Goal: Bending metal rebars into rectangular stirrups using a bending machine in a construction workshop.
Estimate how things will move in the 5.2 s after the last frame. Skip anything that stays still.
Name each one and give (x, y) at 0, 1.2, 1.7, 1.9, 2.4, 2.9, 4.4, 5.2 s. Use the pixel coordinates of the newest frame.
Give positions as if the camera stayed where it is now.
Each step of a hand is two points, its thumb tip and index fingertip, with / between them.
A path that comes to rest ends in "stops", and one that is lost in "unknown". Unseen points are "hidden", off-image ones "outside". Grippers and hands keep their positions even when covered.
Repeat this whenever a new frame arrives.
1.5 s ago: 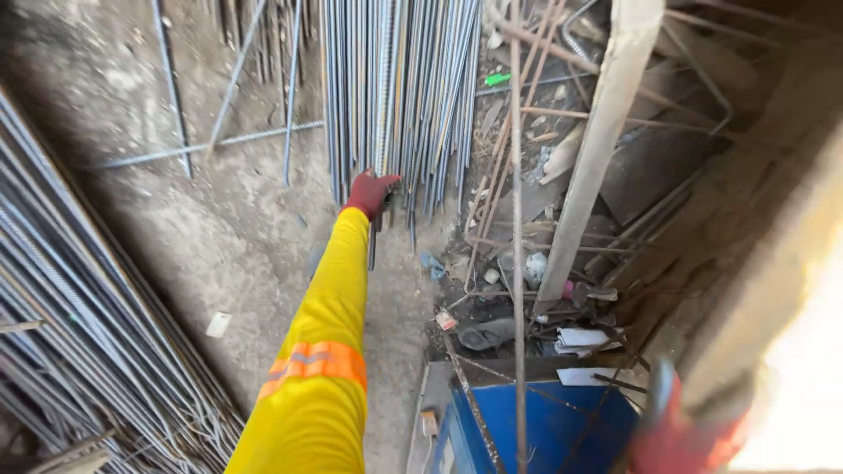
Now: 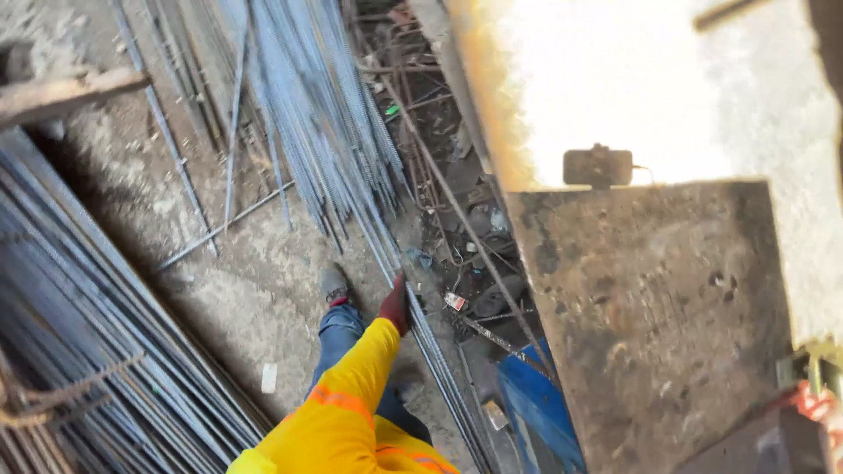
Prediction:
bundle of steel rebars: (385, 250) outside outside outside outside outside outside outside
right hand: (638, 455)/(638, 463) outside outside outside outside outside outside outside

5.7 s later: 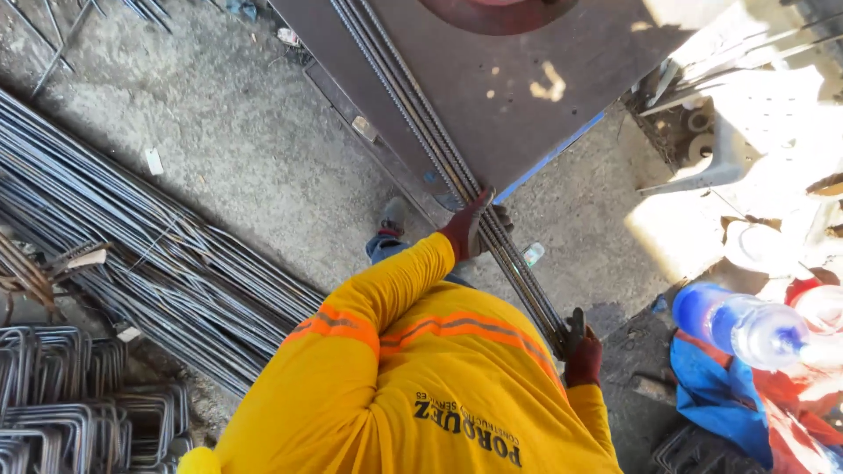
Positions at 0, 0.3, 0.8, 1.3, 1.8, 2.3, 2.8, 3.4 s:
bundle of steel rebars: (415, 118) (412, 124) (413, 119) (413, 117) (409, 105) (392, 87) (382, 73) (390, 86)
left hand: (492, 190)/(502, 214) (487, 220)/(482, 220) (484, 222)/(478, 225) (478, 225)/(474, 225) (479, 229)/(473, 231) (483, 221)/(483, 224) (460, 248)/(484, 219) (467, 240)/(464, 220)
right hand: (561, 334)/(583, 320) (564, 298)/(555, 296) (546, 308)/(540, 306) (539, 311)/(536, 309) (545, 314)/(538, 306) (539, 315)/(530, 309) (523, 283)/(520, 287) (520, 281)/(524, 287)

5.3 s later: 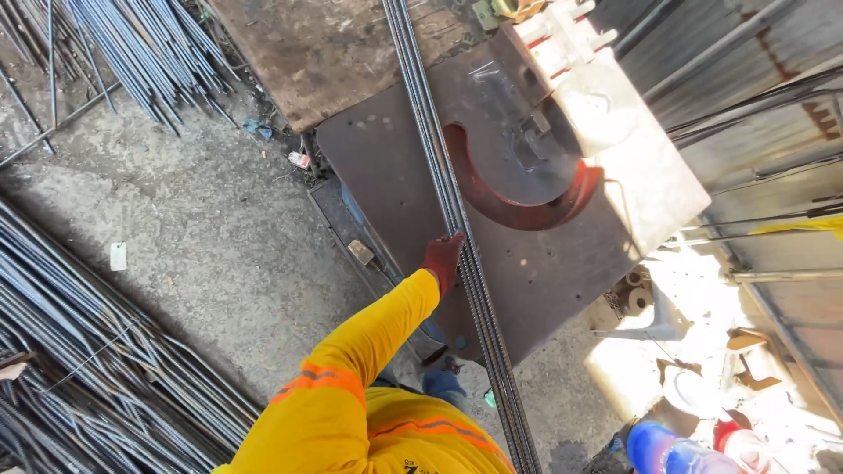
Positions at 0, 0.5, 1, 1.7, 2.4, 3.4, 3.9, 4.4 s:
bundle of steel rebars: (445, 198) (497, 207) (546, 203) (564, 189) (561, 204) (560, 214) (566, 239) (564, 221)
left hand: (466, 232)/(457, 238) (510, 221)/(493, 227) (567, 256)/(569, 244) (594, 237)/(599, 241) (594, 264)/(596, 262) (501, 276)/(496, 247) (543, 334)/(539, 305) (392, 191)/(373, 170)

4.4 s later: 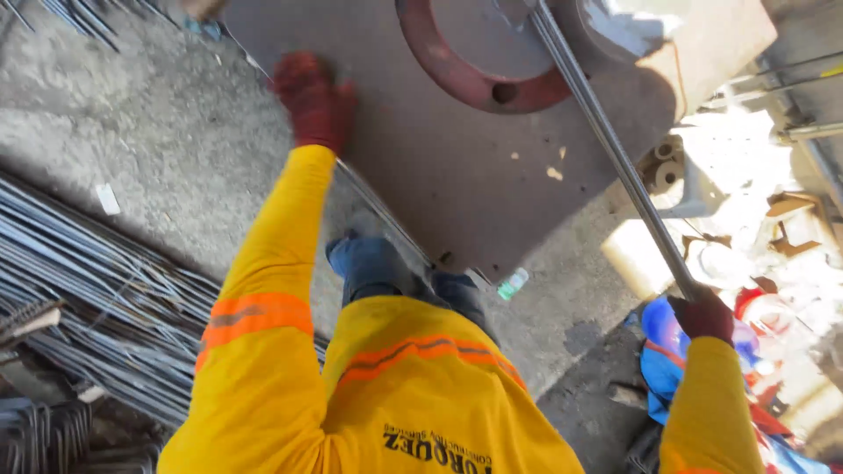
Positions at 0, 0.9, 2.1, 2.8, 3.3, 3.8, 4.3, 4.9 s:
bundle of steel rebars: (580, 92) (526, 54) outside outside outside outside outside outside
left hand: (350, 84)/(318, 57) outside outside outside outside outside outside (126, 5)/(103, 24)
right hand: (668, 294)/(687, 290) (448, 342)/(457, 353) (223, 200)/(232, 219) (237, 215)/(233, 230) (244, 177)/(225, 207) (248, 166)/(245, 190) (373, 281)/(380, 316) (606, 192)/(633, 221)

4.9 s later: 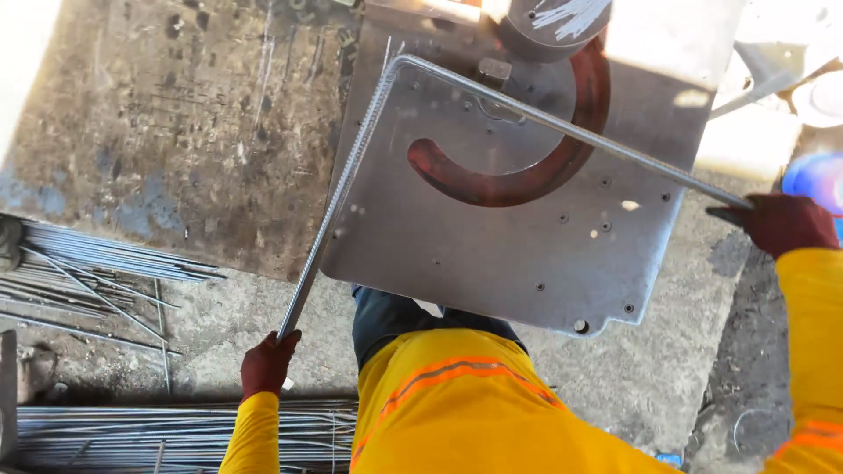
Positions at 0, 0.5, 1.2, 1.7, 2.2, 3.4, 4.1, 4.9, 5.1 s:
bundle of steel rebars: (400, 61) (389, 65) (390, 61) (366, 71) (353, 74) (377, 59) (373, 67) (335, 172) (325, 214)
left hand: (298, 331)/(289, 347) (311, 339)/(309, 354) (311, 338)/(303, 348) (288, 379)/(284, 365) (293, 390)/(296, 382) (274, 389)/(270, 372) (263, 401)/(260, 379) (280, 432)/(274, 414) (282, 435)/(276, 412)
right hand: (715, 214)/(758, 218) (700, 163)/(745, 166) (558, 150)/(566, 134) (373, 128)/(386, 130) (384, 140)/(390, 136) (355, 113)/(363, 121) (343, 118)/(353, 126) (529, 399)/(567, 402) (486, 407)/(501, 408)

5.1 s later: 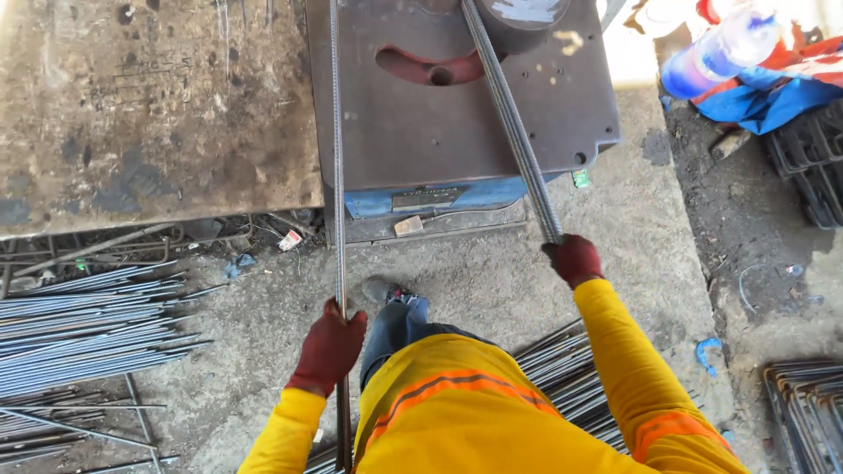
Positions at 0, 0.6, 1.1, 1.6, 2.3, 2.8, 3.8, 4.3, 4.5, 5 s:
bundle of steel rebars: (336, 66) (337, 157) (335, 214) (342, 192) (323, 66) (352, 41) (304, 86) (288, 64) (285, 66) (283, 84)
left hand: (359, 314)/(342, 310) (350, 311)/(341, 310) (326, 315)/(362, 323) (312, 315)/(324, 340) (336, 73)/(349, 92) (371, 76)/(370, 74) (335, 77)/(349, 76) (312, 39)/(328, 50) (316, 45)/(330, 57) (355, 70)/(340, 69)
right hand: (542, 248)/(554, 250) (469, 266)/(473, 265) (474, 263)/(477, 263) (466, 254)/(474, 256) (452, 247)/(464, 257) (473, 252)/(485, 248) outside outside outside (472, 67)/(473, 51)

